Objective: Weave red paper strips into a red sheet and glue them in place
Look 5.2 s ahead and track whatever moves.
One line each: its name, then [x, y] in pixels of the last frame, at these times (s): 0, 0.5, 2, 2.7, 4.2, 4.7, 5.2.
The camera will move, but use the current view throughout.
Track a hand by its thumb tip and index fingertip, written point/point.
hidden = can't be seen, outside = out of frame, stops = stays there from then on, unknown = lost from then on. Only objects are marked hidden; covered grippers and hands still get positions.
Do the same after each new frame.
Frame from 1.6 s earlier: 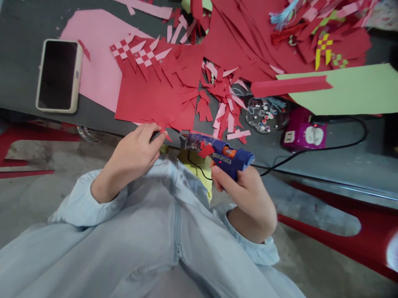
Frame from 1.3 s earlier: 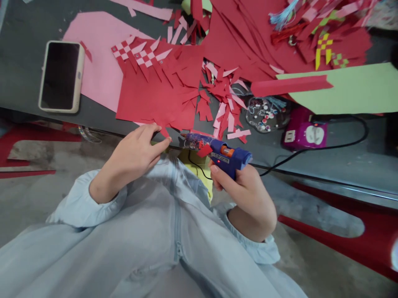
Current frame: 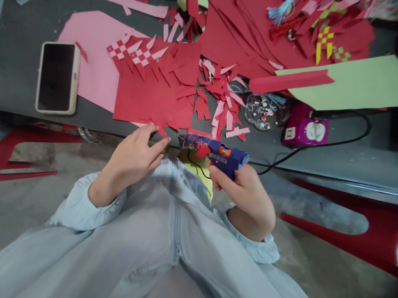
blue hot glue gun: [219, 153] [217, 154] [217, 153] [217, 154] [220, 146] [206, 141] [207, 140]
red woven paper piece: [160, 130] [159, 129] [160, 127] [161, 129] [169, 125] [167, 127] [166, 128]
left hand: [161, 154]/[167, 139] [160, 153]/[166, 136] [161, 152]/[165, 133] [161, 157]/[166, 141] [173, 120]/[170, 123] stops
right hand: [209, 167]/[221, 182] [207, 168]/[220, 184] [206, 167]/[216, 180] [207, 169]/[214, 179] [208, 160]/[214, 170] [196, 154]/[207, 167] [197, 154]/[208, 170]

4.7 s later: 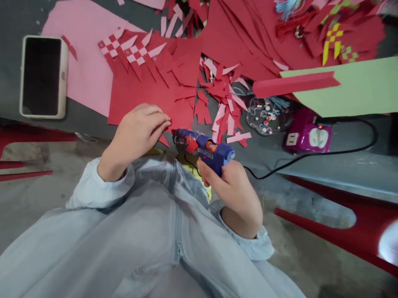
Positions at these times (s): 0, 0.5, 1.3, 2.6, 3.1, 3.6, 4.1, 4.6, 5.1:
blue hot glue gun: [206, 148] [208, 148] [209, 149] [212, 150] [212, 150] [213, 149] [257, 147] [250, 147] [245, 146]
left hand: [170, 123]/[170, 126] [170, 124]/[169, 127] [170, 124]/[168, 127] [170, 124]/[169, 126] [169, 125]/[170, 126] [170, 124]/[170, 126] [167, 133]/[171, 131] [163, 139]/[170, 132] [164, 140]/[170, 132]
right hand: [196, 163]/[208, 175] [197, 163]/[208, 178] [198, 163]/[208, 179] [201, 166]/[215, 183] [201, 166]/[213, 183] [201, 164]/[215, 182] [231, 160]/[229, 171] [227, 162]/[224, 168] [225, 161]/[221, 164]

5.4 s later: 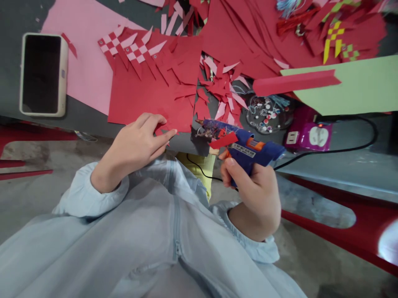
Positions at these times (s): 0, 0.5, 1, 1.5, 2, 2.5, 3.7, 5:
blue hot glue gun: [244, 146] [243, 148] [243, 148] [241, 148] [241, 150] [251, 152] [251, 159] [267, 99]
red woven paper piece: [162, 129] [162, 128] [163, 125] [161, 122] [162, 128] [164, 129] [153, 118] [161, 114]
left hand: [167, 143]/[173, 132] [166, 140]/[171, 127] [163, 134]/[169, 120] [165, 138]/[171, 122] [175, 156]/[176, 126] [170, 144]/[174, 111] [154, 122]/[147, 101] [155, 118]/[151, 110]
right hand: [224, 160]/[220, 163] [224, 162]/[221, 168] [224, 162]/[221, 168] [223, 162]/[220, 167] [222, 165]/[222, 175] [229, 166]/[226, 172] [226, 173]/[230, 190] [207, 122]/[220, 111]

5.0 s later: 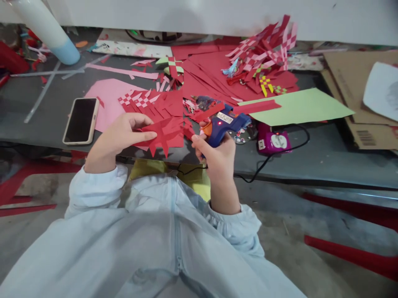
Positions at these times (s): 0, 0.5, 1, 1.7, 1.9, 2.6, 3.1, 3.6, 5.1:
blue hot glue gun: [223, 118] [199, 111] [229, 106] [211, 116] [227, 111] [210, 123] [201, 124] [239, 124] [242, 133]
red woven paper piece: [161, 134] [170, 149] [169, 151] [171, 143] [171, 144] [168, 131] [173, 129] [149, 122] [161, 130]
left hand: [157, 136]/[154, 133] [170, 156]/[166, 153] [166, 154]/[162, 151] [168, 148]/[164, 145] [167, 149]/[163, 146] [163, 137]/[157, 134] [167, 136]/[162, 132] [146, 123]/[137, 121] [151, 136]/[160, 135]
right hand: [191, 135]/[200, 129] [170, 140]/[182, 124] [192, 126]/[204, 120] [179, 138]/[192, 127] [191, 133]/[203, 124] [182, 143]/[191, 136] [170, 146]/[183, 137] [204, 146]/[216, 138] [221, 146]/[224, 158]

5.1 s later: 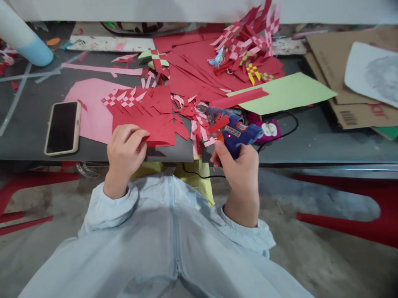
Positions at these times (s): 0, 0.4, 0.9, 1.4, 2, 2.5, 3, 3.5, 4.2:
blue hot glue gun: [233, 127] [247, 147] [255, 151] [267, 157] [307, 154] [303, 149] [297, 135] [295, 130] [296, 126]
red woven paper piece: [151, 131] [154, 127] [157, 126] [151, 119] stops
left hand: [141, 139]/[150, 137] [145, 133]/[153, 129] [153, 134]/[162, 121] [218, 116]/[215, 121] [220, 116]/[217, 117] [229, 112]/[221, 116] [239, 107]/[231, 112] [239, 106]/[232, 111] [235, 106]/[231, 106]
right hand: [213, 142]/[217, 154] [230, 158]/[241, 146] [241, 167]/[256, 148] [262, 181]/[281, 155] [292, 173]/[323, 157] [298, 160]/[316, 150] [297, 147]/[315, 136] [294, 140]/[310, 129] [292, 137]/[306, 126]

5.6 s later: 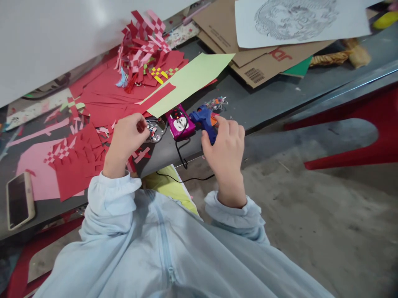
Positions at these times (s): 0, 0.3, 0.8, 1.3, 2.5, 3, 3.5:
blue hot glue gun: [206, 117] [207, 125] stops
red woven paper piece: [91, 163] [91, 163] [91, 163] [91, 163] [112, 177] [116, 177] [117, 175]
left hand: [144, 132]/[146, 130] [146, 141]/[146, 139] [126, 162]/[127, 160] [96, 174]/[101, 169] [85, 195]/[89, 191] [89, 195]/[94, 188] [90, 196]/[95, 188]
right hand: [205, 132]/[211, 119] [168, 144]/[164, 138] [127, 160]/[127, 160] [96, 167]/[105, 164] [95, 178]/[100, 181] [98, 177]/[104, 182] [97, 177]/[104, 179]

